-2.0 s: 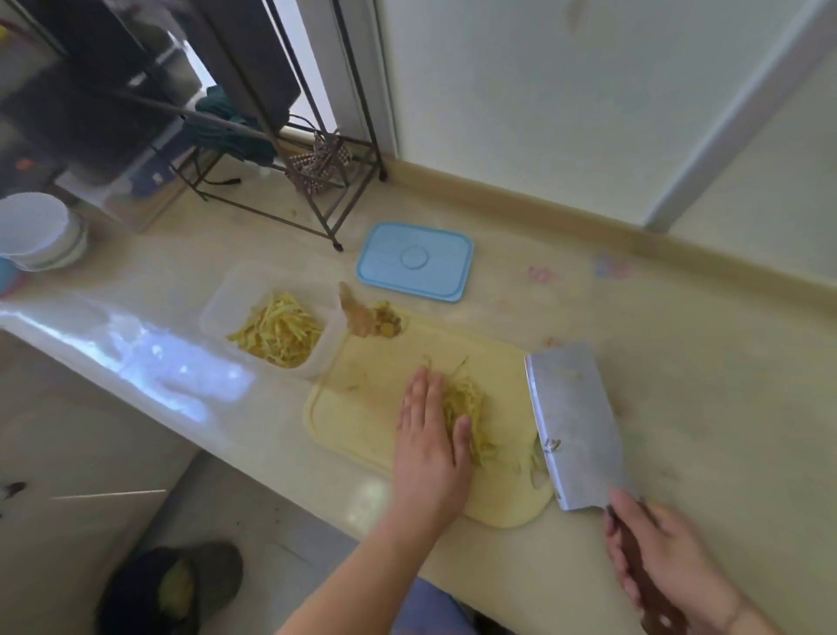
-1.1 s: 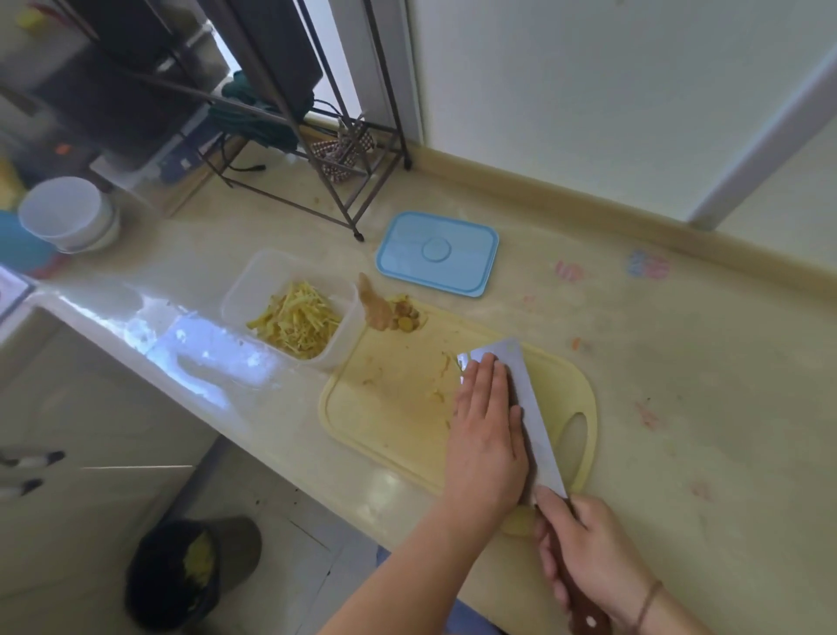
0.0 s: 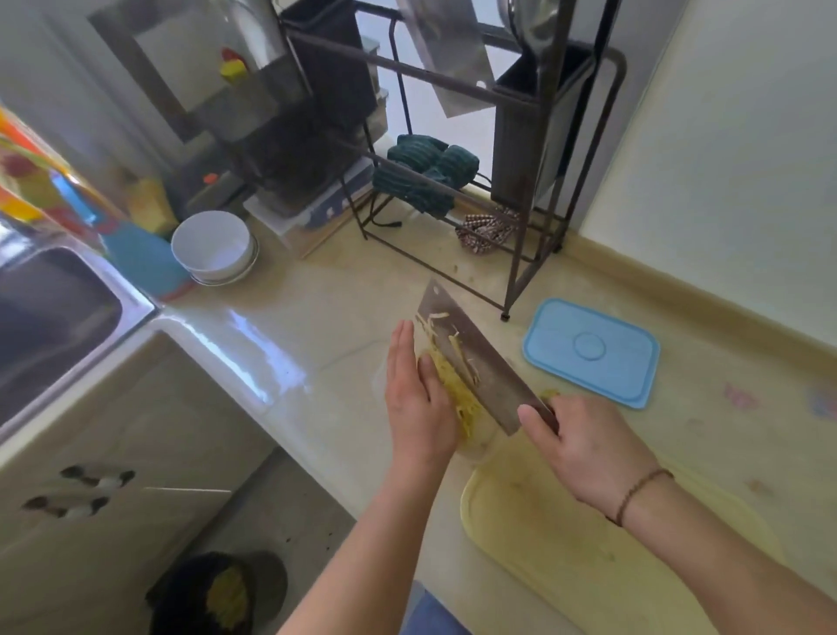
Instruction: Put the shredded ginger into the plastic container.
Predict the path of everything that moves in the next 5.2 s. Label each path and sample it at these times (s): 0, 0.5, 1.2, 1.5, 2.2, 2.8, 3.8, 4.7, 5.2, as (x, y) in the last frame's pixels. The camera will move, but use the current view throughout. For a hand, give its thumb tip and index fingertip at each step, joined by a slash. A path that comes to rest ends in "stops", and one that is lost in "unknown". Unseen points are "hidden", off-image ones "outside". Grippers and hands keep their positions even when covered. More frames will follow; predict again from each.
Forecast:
cleaver with brown wooden handle: (490, 377) (512, 407) (529, 414) (537, 415) (779, 633) (653, 562) (545, 425) (505, 394) (567, 442)
left hand: (421, 356)/(405, 322) (494, 377)/(462, 322) (490, 403)/(471, 403) (463, 402)/(459, 409) (621, 522)/(582, 445) (678, 559)/(633, 480) (503, 388)/(497, 352) (448, 392)/(449, 385) (455, 393)/(457, 385)
right hand: (520, 397)/(554, 444) (529, 426)/(560, 479) (562, 449)/(583, 500) (573, 449)/(593, 497) outside (649, 630)/outside (573, 453)/(595, 507) (530, 432)/(557, 486) (610, 492)/(597, 565)

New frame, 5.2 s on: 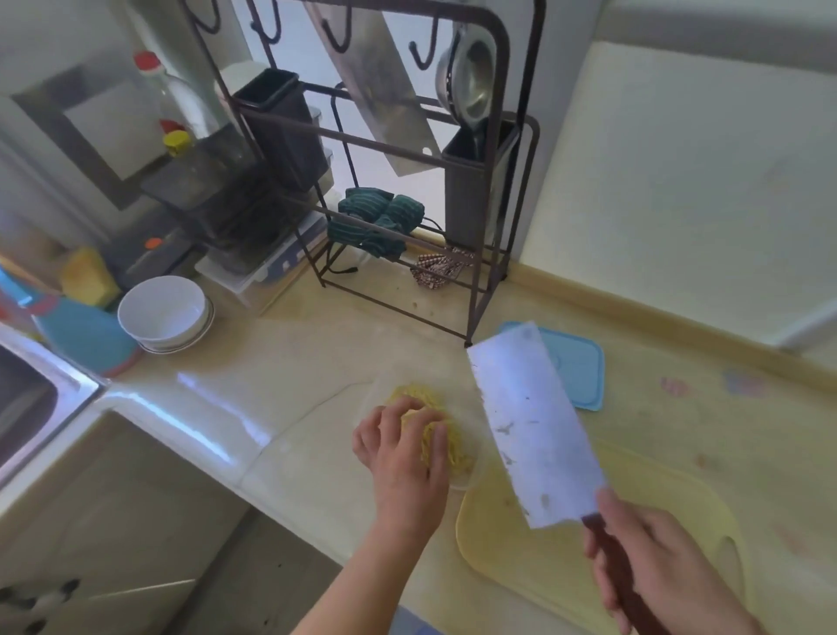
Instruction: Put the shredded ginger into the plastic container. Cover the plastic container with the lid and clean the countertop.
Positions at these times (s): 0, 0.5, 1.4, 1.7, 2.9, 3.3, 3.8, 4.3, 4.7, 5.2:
cleaver with brown wooden handle: (547, 452) (704, 575) (667, 555) stops
blue plastic lid: (573, 367) (573, 367) (560, 364) (603, 363) (420, 420) (421, 419) (424, 417) (427, 417) (423, 416) (422, 410)
left hand: (438, 424)/(438, 416) (633, 489)/(639, 482) (528, 350)/(505, 342) (542, 332)/(522, 324) (356, 411)/(351, 423) (365, 377)/(372, 367) (368, 365)/(374, 379) (399, 332)/(389, 360) (429, 467)/(429, 367) (428, 464)/(425, 356)
right hand: (591, 490)/(593, 560) outside (602, 368)/(602, 384) (676, 369)/(662, 383) (480, 458)/(488, 448) (509, 427)/(490, 458) (510, 413)/(490, 449) (497, 375)/(491, 425) (436, 427)/(439, 431) (430, 407)/(438, 407)

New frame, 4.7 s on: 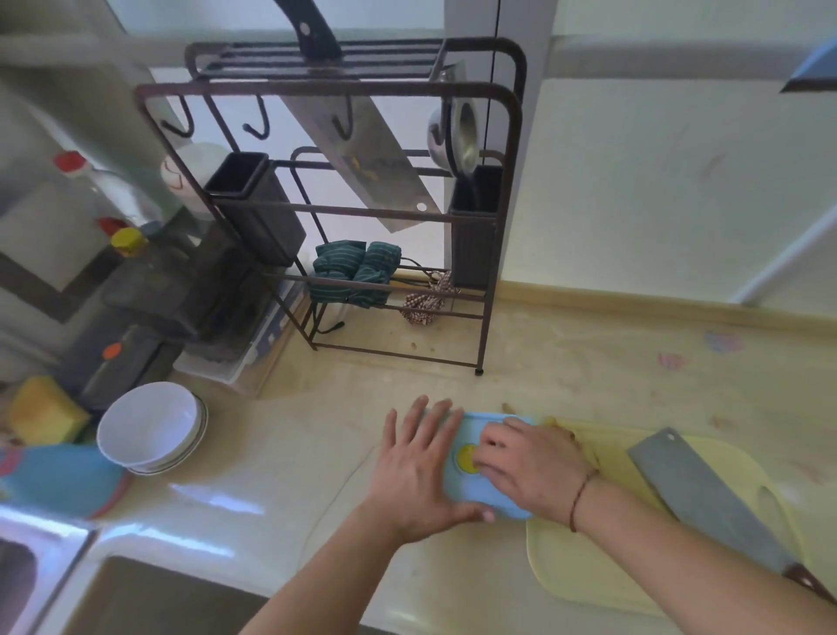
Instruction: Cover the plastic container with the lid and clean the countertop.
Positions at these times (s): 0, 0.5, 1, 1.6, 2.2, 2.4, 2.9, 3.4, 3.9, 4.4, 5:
cleaver with brown wooden handle: (713, 508) (713, 508) (713, 508) (713, 508) (713, 508) (713, 508) (713, 508) (713, 508) (713, 508) (724, 529) (771, 488)
blue plastic lid: (473, 461) (471, 452) (466, 455) (465, 455) (473, 462) (473, 464) (473, 461) (470, 461) (423, 403) stops
clear plastic container: hidden hidden hidden hidden hidden hidden hidden (471, 500) (424, 440) stops
left hand: (497, 512)/(456, 407) (492, 508)/(450, 398) (493, 508)/(452, 399) (487, 504)/(451, 397) (492, 510)/(449, 399) (490, 512)/(447, 397) (493, 508)/(444, 397) (445, 524)/(405, 441) (401, 443)/(357, 394) (563, 506)/(557, 461) (574, 487)/(563, 441)
right hand: (486, 467)/(487, 469) (471, 448)/(476, 444) (472, 444)/(481, 441) (474, 438)/(480, 446) (466, 450)/(475, 448) (475, 457)/(497, 460) (459, 449)/(471, 434) (499, 534)/(530, 456) (465, 460)/(484, 411) (819, 580)/(817, 570) outside

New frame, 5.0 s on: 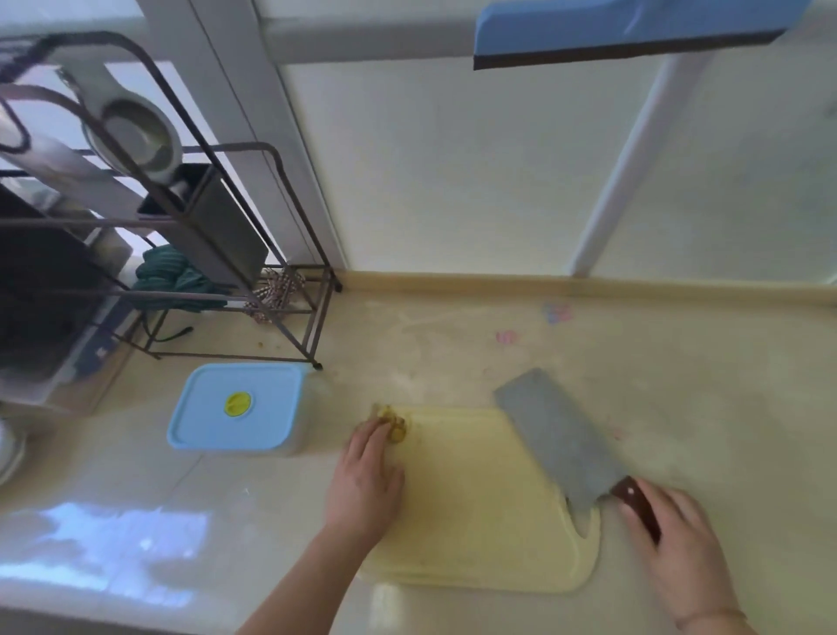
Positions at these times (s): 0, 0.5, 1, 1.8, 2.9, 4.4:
cleaver with brown wooden handle: (575, 452) (589, 428) stops
yellow cutting board: (473, 498) (473, 498) (462, 515) (423, 577) outside outside
ginger scraps and peel: (388, 424) (388, 424) (388, 424) (310, 526) outside hidden
left hand: (395, 471)/(388, 427) (377, 466)/(344, 446) (353, 465)/(344, 458) (282, 554)/(271, 544) outside outside
right hand: (628, 491)/(632, 488) (612, 500)/(622, 503) (572, 521)/(581, 534) (536, 528)/(512, 534) outside outside

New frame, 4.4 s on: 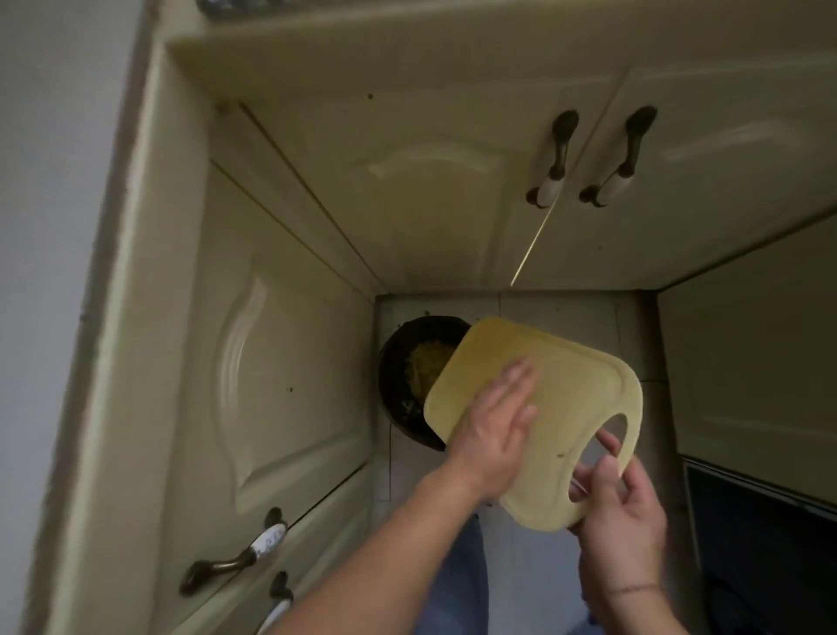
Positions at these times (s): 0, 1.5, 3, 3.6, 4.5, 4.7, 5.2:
left hand: (527, 402)/(529, 361) (488, 411)/(489, 374) outside unknown

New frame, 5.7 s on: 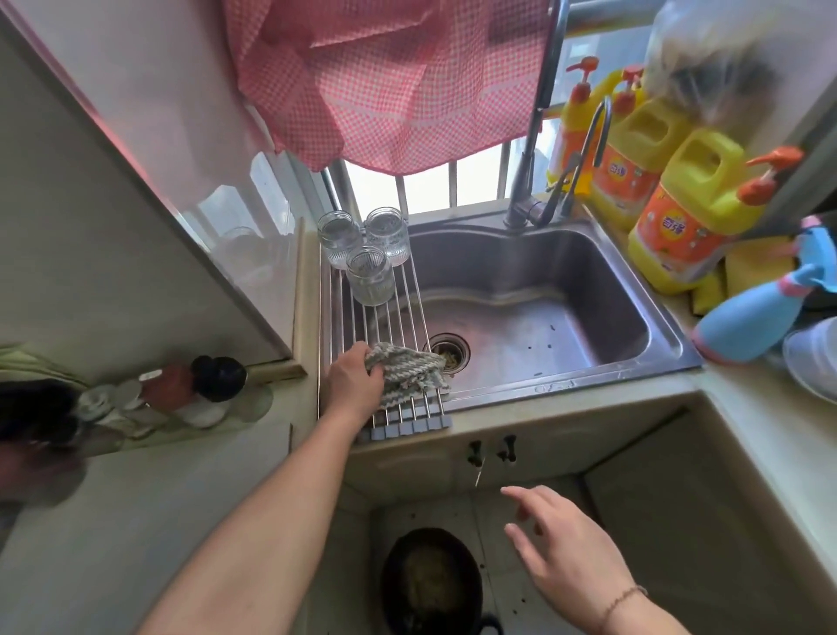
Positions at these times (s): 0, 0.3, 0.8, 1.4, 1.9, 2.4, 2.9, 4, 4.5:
grey striped cloth: (403, 373) (397, 390) outside hidden outside outside outside outside outside
left hand: (377, 359)/(373, 367) (395, 355)/(384, 376) outside outside outside outside outside outside outside
right hand: (501, 519)/(490, 479) (506, 531)/(497, 492) outside unknown

